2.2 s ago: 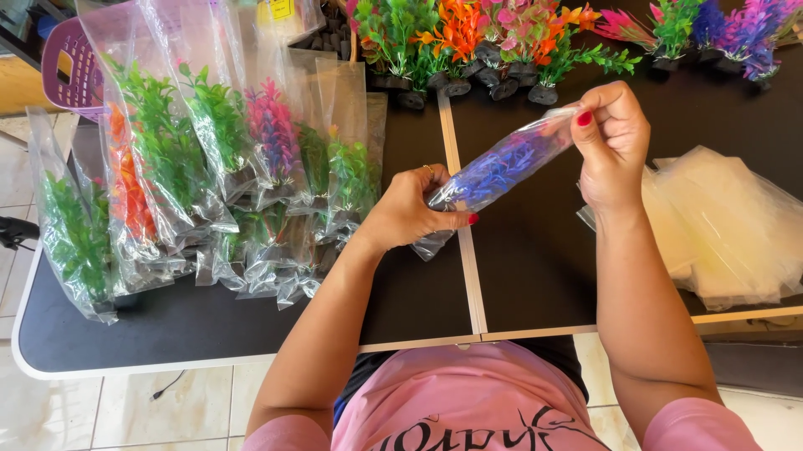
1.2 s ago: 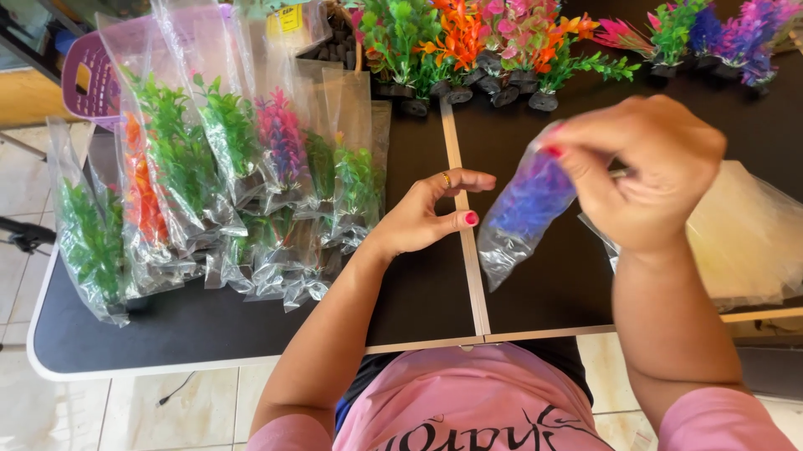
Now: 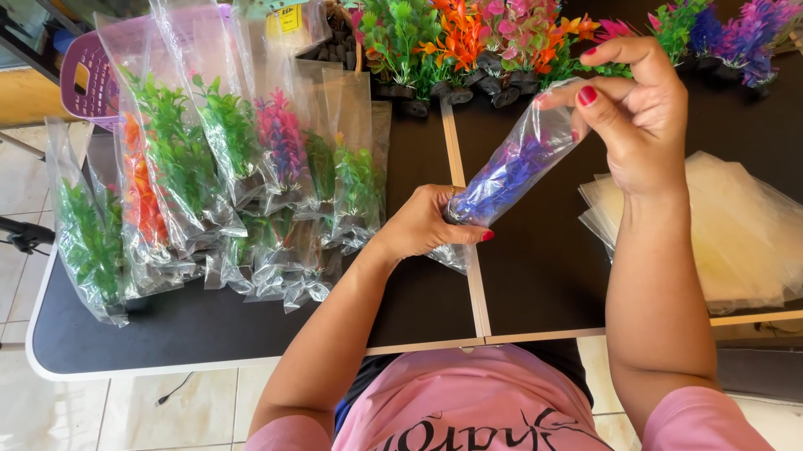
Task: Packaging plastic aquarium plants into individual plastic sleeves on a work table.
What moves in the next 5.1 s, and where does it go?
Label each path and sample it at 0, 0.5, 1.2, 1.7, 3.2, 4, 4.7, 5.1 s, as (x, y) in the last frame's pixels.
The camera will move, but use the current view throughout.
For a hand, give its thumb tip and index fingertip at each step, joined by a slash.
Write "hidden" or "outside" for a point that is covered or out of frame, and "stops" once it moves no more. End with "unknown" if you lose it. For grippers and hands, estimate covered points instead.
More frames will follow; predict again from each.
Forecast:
clear plastic sleeve with blue-purple aquarium plant: (506, 178) (511, 184) (568, 172) (516, 225) (456, 237) (466, 211) (480, 201) (529, 180)
left hand: (490, 237)/(472, 229) (495, 246)/(485, 230) (484, 212)/(491, 171) (481, 234)/(509, 187) (472, 182)/(473, 195) (497, 219)/(487, 207) (497, 219)/(495, 207) (498, 246)/(513, 224)
right hand: (582, 87)/(595, 67) (561, 106)/(582, 37) (652, 85)/(634, 78) (527, 151)/(549, 99) (467, 133)/(464, 110) (493, 128)/(494, 110) (532, 108)/(535, 96) (605, 73)/(635, 28)

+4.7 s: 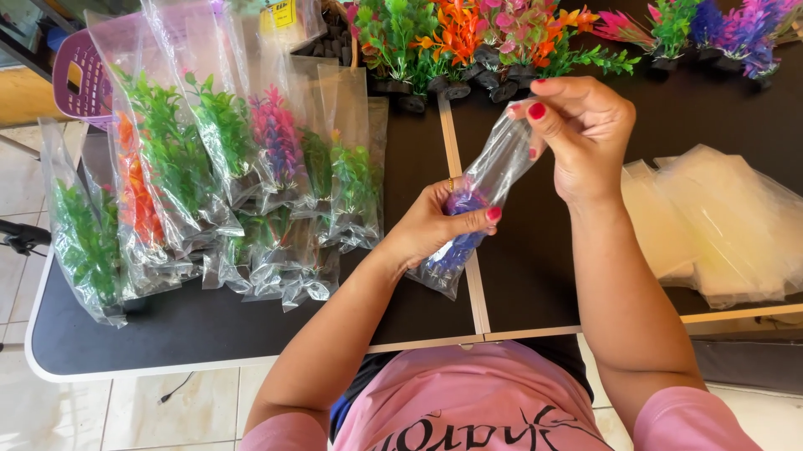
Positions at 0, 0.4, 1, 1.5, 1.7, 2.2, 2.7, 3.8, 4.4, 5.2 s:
clear plastic sleeve with blue-purple aquarium plant: (478, 200) (528, 178) (517, 158) (504, 126) (491, 111) (487, 123) (499, 130) (482, 106) (491, 125) (495, 124)
left hand: (496, 218)/(493, 205) (497, 246)/(512, 223) (466, 219)/(460, 204) (430, 173)/(420, 156) (420, 156)/(405, 140) (418, 155)/(408, 139) (417, 156)/(408, 143) (389, 140)/(387, 132) (391, 143)/(390, 142) (404, 148)/(401, 136)
right hand: (530, 106)/(533, 93) (605, 69)/(635, 23) (617, 61)/(649, 29) (625, 63)/(638, 60) (618, 70)/(628, 69) (596, 78)/(575, 77) (612, 63)/(612, 105) (655, 78)/(646, 88) (587, 109)/(601, 114) (599, 72)/(588, 74)

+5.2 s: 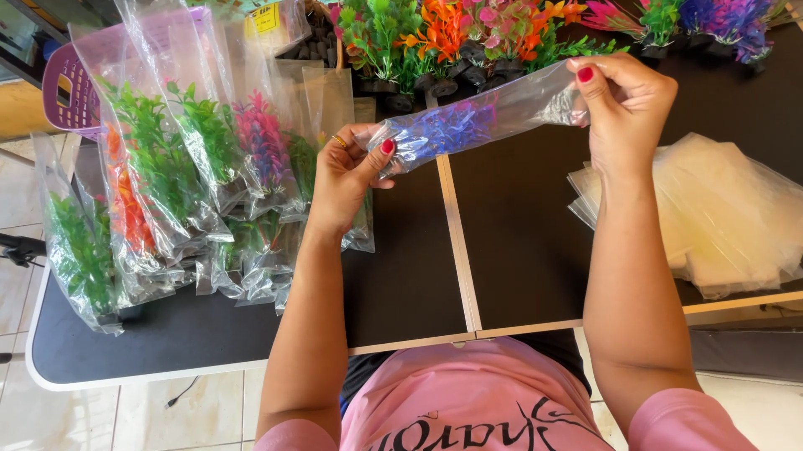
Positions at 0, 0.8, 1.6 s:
clear plastic sleeve with blue-purple aquarium plant: (479, 119) (470, 92) (502, 118)
left hand: (389, 147)/(386, 135) (390, 143)/(379, 134) (418, 165)/(405, 154)
right hand: (581, 62)/(572, 65) (633, 46)/(643, 30) (583, 60)/(556, 56)

